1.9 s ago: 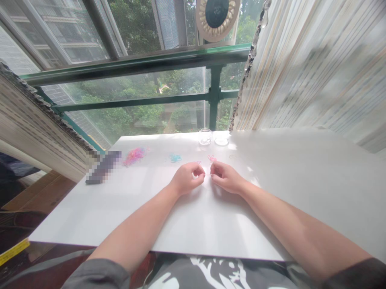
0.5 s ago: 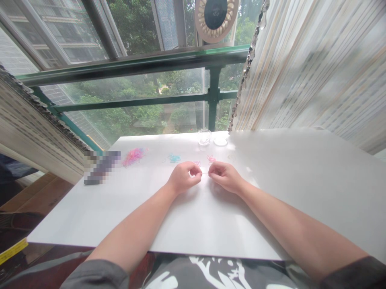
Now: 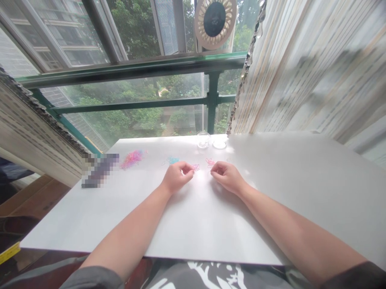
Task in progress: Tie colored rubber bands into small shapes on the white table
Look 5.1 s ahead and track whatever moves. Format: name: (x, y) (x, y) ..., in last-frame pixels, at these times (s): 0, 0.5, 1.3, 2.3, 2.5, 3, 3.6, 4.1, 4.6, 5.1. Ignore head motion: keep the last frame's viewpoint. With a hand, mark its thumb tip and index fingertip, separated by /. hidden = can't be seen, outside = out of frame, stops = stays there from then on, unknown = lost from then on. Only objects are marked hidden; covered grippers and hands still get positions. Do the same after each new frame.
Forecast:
small pink rubber band: (211, 171) (215, 168) (216, 165) hidden hidden hidden hidden hidden hidden hidden
small magenta rubber band: hidden hidden hidden hidden hidden hidden (142, 165) (203, 171) (208, 170) (206, 174)
left hand: (192, 172)/(193, 173) (185, 167)/(185, 168) (183, 166)/(184, 167) (144, 173)/(140, 168) (147, 170)/(141, 165) (140, 168)/(137, 164) (143, 165)/(141, 164) (202, 172)/(201, 171) (207, 171)/(204, 171) (205, 175)/(203, 174)
right hand: (214, 174)/(213, 175) (219, 169)/(218, 171) (221, 167)/(217, 166) (211, 179)/(211, 183) (211, 179)/(211, 183) (211, 179)/(211, 183) (211, 179)/(212, 183) (209, 177)/(208, 174) (210, 174)/(209, 173) (210, 176)/(212, 176)

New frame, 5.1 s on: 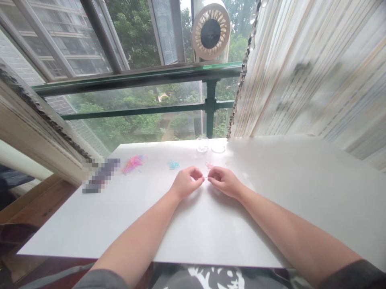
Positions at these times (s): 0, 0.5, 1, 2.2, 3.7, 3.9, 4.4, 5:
small magenta rubber band: (206, 178) (190, 168) (205, 181) (205, 180) (204, 180) (196, 174) (191, 172) (191, 170)
left hand: (204, 179)/(202, 178) (188, 169)/(189, 167) (203, 183)/(204, 181) (202, 181)/(203, 182) (200, 181)/(203, 182) (194, 176)/(196, 177) (188, 173)/(191, 174) (187, 171)/(190, 171)

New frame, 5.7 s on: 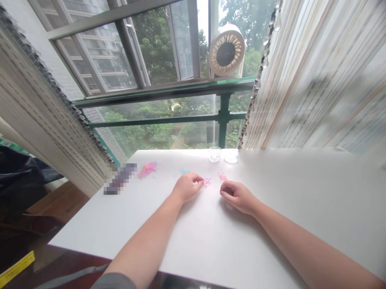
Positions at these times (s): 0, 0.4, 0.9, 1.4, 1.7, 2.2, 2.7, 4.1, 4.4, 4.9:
small blue rubber band: hidden hidden hidden (155, 175) (180, 176) (220, 183) (217, 187) stops
left hand: (202, 183)/(203, 182) (173, 175)/(174, 173) (157, 178)/(155, 176) (156, 177)/(157, 180) (180, 176)/(179, 175) (219, 184)/(222, 183) (215, 186)/(215, 186) (216, 191)/(217, 189) (215, 191)/(216, 191) (215, 191)/(216, 193)

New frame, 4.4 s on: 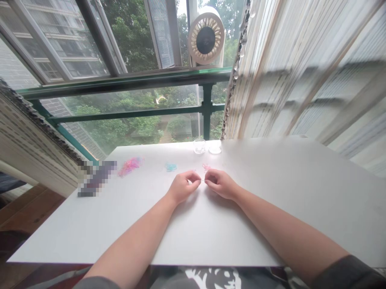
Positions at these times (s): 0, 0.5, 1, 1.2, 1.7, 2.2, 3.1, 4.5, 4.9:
small blue rubber band: (203, 181) (202, 181) (203, 183) (197, 180) (167, 170) (168, 170) hidden hidden hidden
small yellow rubber band: hidden hidden hidden hidden hidden hidden hidden (127, 170) (162, 170)
left hand: (199, 182)/(201, 182) (199, 183)/(200, 184) (201, 184)/(202, 185) (195, 180)/(196, 181) (166, 170)/(167, 170) (166, 171)/(166, 171) (115, 176)/(119, 173) (127, 173)/(127, 171) (161, 172)/(160, 171)

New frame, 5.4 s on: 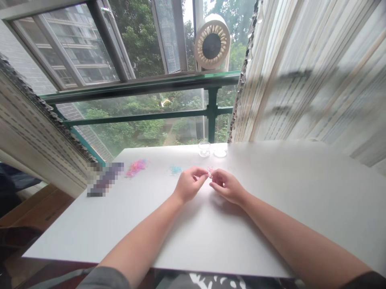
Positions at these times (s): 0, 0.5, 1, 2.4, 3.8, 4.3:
small yellow rubber band: (209, 175) (210, 182) (209, 183) (209, 184) (236, 167) (235, 166)
left hand: (207, 176)/(208, 175) (208, 184)/(209, 183) (207, 184)/(208, 183) (205, 186)/(208, 186) (200, 181)/(201, 180) (194, 178)/(196, 178)
right hand: (211, 185)/(212, 181) (211, 184)/(213, 185) (212, 186)/(214, 186) (211, 186)/(213, 188) (239, 168)/(236, 169) (243, 163)/(238, 161)

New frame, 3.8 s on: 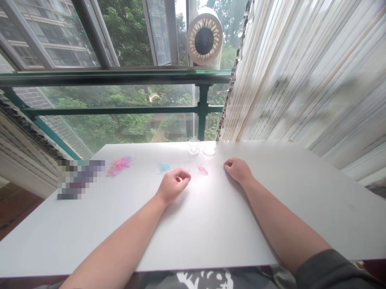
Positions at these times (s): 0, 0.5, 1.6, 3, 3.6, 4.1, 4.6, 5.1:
small pale rubber band: hidden hidden (115, 178) (163, 174) (200, 181) (200, 184) stops
left hand: (188, 179)/(190, 178) (183, 176)/(185, 175) (115, 181)/(111, 179) (162, 176)/(162, 175) (198, 182)/(201, 183) (198, 187)/(201, 187) (199, 187)/(199, 187) (197, 186)/(198, 187)
right hand: (226, 166)/(224, 167) (230, 161)/(225, 159) (205, 181)/(212, 186) (205, 182)/(210, 186) (202, 185)/(202, 185) stops

